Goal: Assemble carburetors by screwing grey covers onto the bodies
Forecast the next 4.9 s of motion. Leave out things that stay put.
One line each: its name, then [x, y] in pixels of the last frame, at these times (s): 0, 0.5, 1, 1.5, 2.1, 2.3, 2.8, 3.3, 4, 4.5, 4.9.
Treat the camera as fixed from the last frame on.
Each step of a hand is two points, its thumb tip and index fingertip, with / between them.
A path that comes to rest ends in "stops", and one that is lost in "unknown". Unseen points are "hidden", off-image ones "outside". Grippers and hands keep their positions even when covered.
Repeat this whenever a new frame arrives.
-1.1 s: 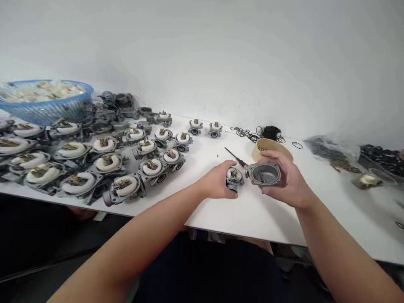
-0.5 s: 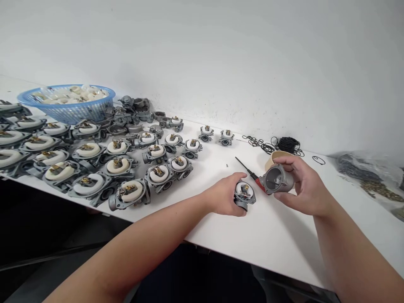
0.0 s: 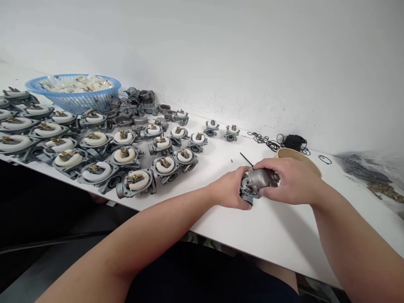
carburetor body with white float: [248, 192] [248, 191] [247, 190] [248, 184] [246, 183] [244, 185] [246, 191] [245, 187] stops
grey metal carburetor cover: [261, 178] [253, 182] [254, 183] [266, 169] [250, 178] [249, 180] [252, 184] [250, 179] stops
left hand: [251, 208]/[252, 173] [252, 208]/[250, 166] [252, 208]/[246, 162] [255, 206]/[244, 161] [254, 207]/[237, 158] [253, 207]/[236, 157] [258, 212]/[237, 158] [256, 209]/[235, 156] [251, 204]/[237, 157] [250, 205]/[241, 158] [249, 205]/[242, 159]
right hand: [263, 187]/[255, 175] [259, 190]/[251, 166] [262, 189]/[258, 176] [270, 177]/[276, 170] [242, 184]/[258, 186] [249, 188]/[254, 185] [255, 185]/[247, 173] [254, 186]/[252, 174] [257, 190]/[253, 170] [254, 194]/[252, 172] [250, 196]/[251, 172]

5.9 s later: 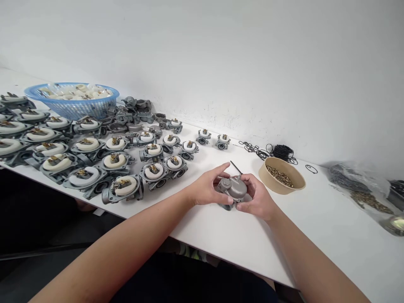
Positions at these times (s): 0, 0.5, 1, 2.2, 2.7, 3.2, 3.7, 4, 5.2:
carburetor body with white float: [231, 199] [228, 200] [228, 199] [232, 197] [228, 196] [235, 195] [239, 195] [239, 194] [231, 196]
left hand: [233, 205]/[228, 164] [233, 193]/[236, 178] [232, 193]/[235, 179] [231, 190]/[235, 174] [239, 130]/[233, 129] [282, 172]/[287, 174] [277, 175]/[279, 179] [277, 176]/[280, 180] [272, 150]/[274, 148]
right hand: [236, 206]/[237, 182] [236, 208]/[237, 180] [236, 206]/[235, 181] [228, 208]/[235, 170] [226, 204]/[231, 170] [232, 204]/[233, 173] [236, 202]/[237, 170] [235, 202]/[238, 170] [228, 202]/[234, 170]

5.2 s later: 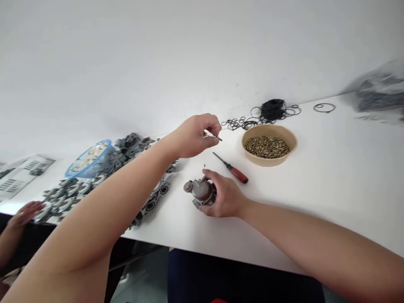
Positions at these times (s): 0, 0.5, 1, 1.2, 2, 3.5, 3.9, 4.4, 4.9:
carburetor body with white float: [203, 199] [202, 200] [205, 199] [206, 199] [205, 199] [207, 194] [209, 191] [211, 190] [207, 201]
grey metal carburetor cover: [201, 189] [201, 191] [202, 191] [203, 192] [201, 192] [204, 185] [206, 184] [207, 183] [209, 187]
left hand: [215, 141]/[214, 139] [187, 208]/[189, 214] [193, 205]/[195, 209] [194, 204]/[196, 208] [195, 203]/[199, 209] [197, 206]/[202, 202] [199, 205]/[201, 201] [197, 199]/[201, 201] [200, 197]/[206, 198]

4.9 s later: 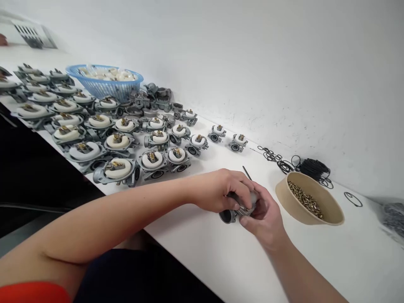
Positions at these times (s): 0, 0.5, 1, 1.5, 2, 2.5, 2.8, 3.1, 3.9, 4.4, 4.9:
carburetor body with white float: [234, 213] [232, 215] [232, 217] [232, 218] [233, 219] [232, 227] [229, 228] [231, 225] [234, 223] [236, 228] [239, 233]
grey metal carburetor cover: [246, 200] [240, 203] [241, 206] [241, 208] [242, 207] [246, 212] [244, 214] [242, 213] [238, 209] [241, 217] [245, 225]
small brass screw: hidden hidden hidden hidden hidden hidden [244, 232] [244, 233] [235, 226] hidden hidden
left hand: [237, 206]/[248, 212] [235, 206]/[248, 212] [230, 202]/[249, 218] [228, 200]/[248, 222] [232, 207]/[248, 227] [222, 212]/[244, 239] [228, 214]/[249, 240] [231, 206]/[254, 195] [326, 196]/[328, 193] [312, 214]/[304, 207] [311, 197]/[316, 201]
right hand: [240, 217]/[246, 182] [241, 218]/[243, 186] [238, 219]/[245, 187] [239, 219]/[244, 187] [242, 223]/[246, 191] [238, 235]/[248, 196] [235, 236]/[247, 197] [234, 236]/[247, 194] [231, 238]/[244, 184] unknown

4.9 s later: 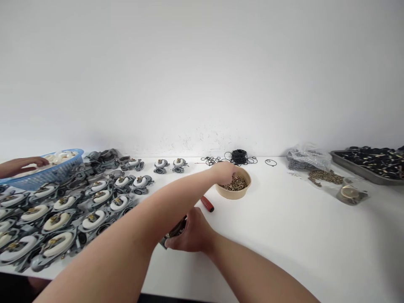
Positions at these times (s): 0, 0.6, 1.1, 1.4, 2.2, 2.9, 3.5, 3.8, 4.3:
carburetor body with white float: [172, 237] [165, 239] [161, 237] [162, 237] [163, 236] [163, 237] [163, 234] [167, 232] [174, 225]
grey metal carburetor cover: [176, 228] [164, 229] [159, 232] [160, 232] [160, 233] [161, 232] [161, 229] [167, 225] [174, 216]
small brass screw: hidden [162, 246] [157, 248] [158, 247] [158, 248] [159, 247] [159, 244] [165, 239] [173, 230]
small brass screw: hidden [156, 212] [164, 215] [164, 217] [164, 218] hidden hidden hidden hidden
left hand: [227, 180]/[232, 181] [152, 215]/[155, 215] [159, 222]/[161, 220] [159, 222]/[161, 219] [157, 223]/[160, 219] [161, 220]/[164, 218] [163, 220]/[164, 213] [169, 213]/[168, 209] [174, 206]/[173, 201]
right hand: [168, 243]/[171, 209] [168, 245]/[171, 199] [168, 243]/[167, 203] [168, 243]/[167, 203] [170, 239]/[168, 204] [167, 243]/[167, 203] [169, 239]/[168, 203] [170, 238]/[174, 198] [172, 233]/[181, 195]

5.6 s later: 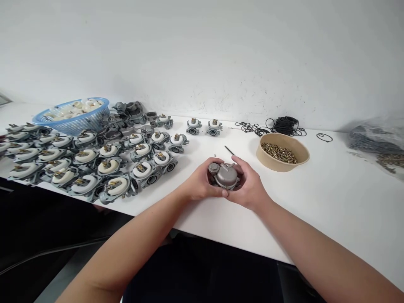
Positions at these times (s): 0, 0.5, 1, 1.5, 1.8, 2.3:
right hand: [220, 192]/[231, 158] [219, 194]/[224, 163] [219, 191]/[225, 161] [219, 190]/[223, 161] [219, 190]/[224, 161] [218, 190]/[222, 167]

